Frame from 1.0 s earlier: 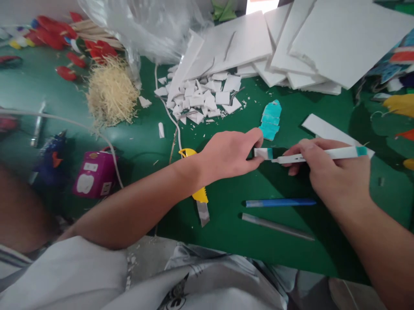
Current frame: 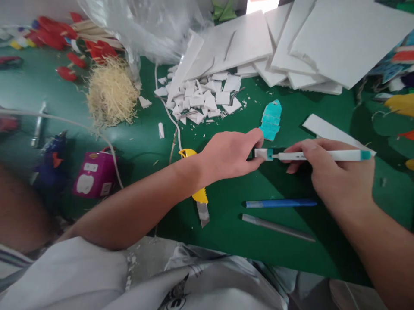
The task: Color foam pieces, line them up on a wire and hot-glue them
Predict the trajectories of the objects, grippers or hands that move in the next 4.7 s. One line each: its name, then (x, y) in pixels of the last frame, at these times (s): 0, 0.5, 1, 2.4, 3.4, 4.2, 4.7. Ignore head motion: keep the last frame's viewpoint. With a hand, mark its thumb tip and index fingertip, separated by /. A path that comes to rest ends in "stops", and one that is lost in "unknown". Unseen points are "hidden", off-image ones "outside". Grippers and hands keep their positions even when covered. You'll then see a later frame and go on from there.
white marker with teal end: (322, 156) (321, 154) (319, 153) (319, 153) (315, 153) (314, 153) (329, 151)
left hand: (261, 158)/(253, 149) (261, 159)/(254, 148) (256, 158)/(252, 148) (257, 158)/(253, 148) (257, 157)/(253, 148) (257, 156)/(253, 149) (244, 155)/(262, 139)
right hand: (296, 140)/(285, 154) (299, 138)/(286, 149) (296, 139)/(284, 145) (297, 139)/(285, 151) (293, 140)/(282, 149) (291, 139)/(281, 149) (306, 137)/(290, 148)

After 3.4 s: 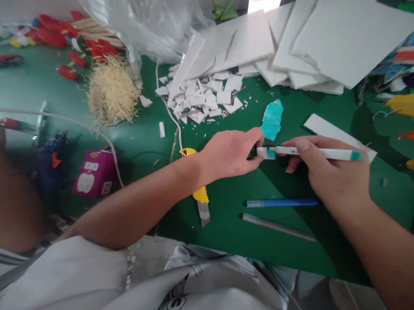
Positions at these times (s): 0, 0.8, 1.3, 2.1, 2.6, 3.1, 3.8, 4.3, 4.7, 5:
small white and teal foam block: (266, 153) (266, 154) (258, 152) (263, 153) stops
white marker with teal end: (316, 153) (315, 153) (330, 151) (329, 152) (313, 154) stops
left hand: (258, 157)/(254, 148) (258, 156)/(254, 148) (244, 154)/(262, 138) (251, 159)/(254, 147) stops
right hand: (294, 140)/(283, 149) (292, 139)/(282, 148) (308, 136)/(292, 147) (306, 138)/(290, 148) (288, 142)/(282, 147) (289, 142)/(281, 154) (289, 139)/(282, 148) (292, 140)/(282, 149) (289, 140)/(282, 149) (290, 141)/(281, 152)

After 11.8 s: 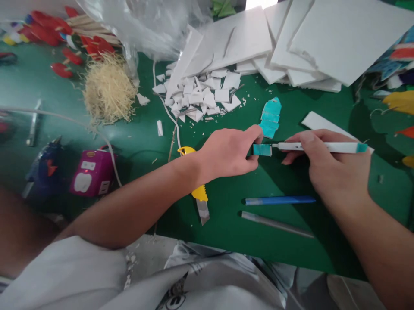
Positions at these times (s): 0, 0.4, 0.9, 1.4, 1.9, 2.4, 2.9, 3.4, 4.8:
left hand: (249, 155)/(252, 144) (249, 156)/(252, 145) (249, 155)/(253, 144) (249, 156)/(253, 144) (249, 156)/(252, 145) (248, 155)/(253, 144) (248, 155)/(253, 144) (259, 162)/(247, 141) (254, 157)/(257, 142)
right hand: (299, 134)/(286, 146) (299, 136)/(286, 153) (298, 132)/(287, 144) (298, 134)/(286, 146) (299, 134)/(286, 146) (299, 134)/(287, 146) (299, 131)/(287, 143) (300, 131)/(287, 144) (292, 138)/(282, 146)

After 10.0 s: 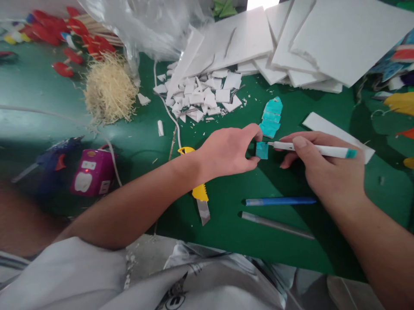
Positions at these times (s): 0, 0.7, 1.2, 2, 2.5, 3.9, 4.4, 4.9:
right hand: (289, 136)/(281, 141) (285, 141)/(279, 153) (288, 141)/(280, 149) (289, 137)/(280, 144) (286, 139)/(279, 142) (286, 138)/(278, 147) stops

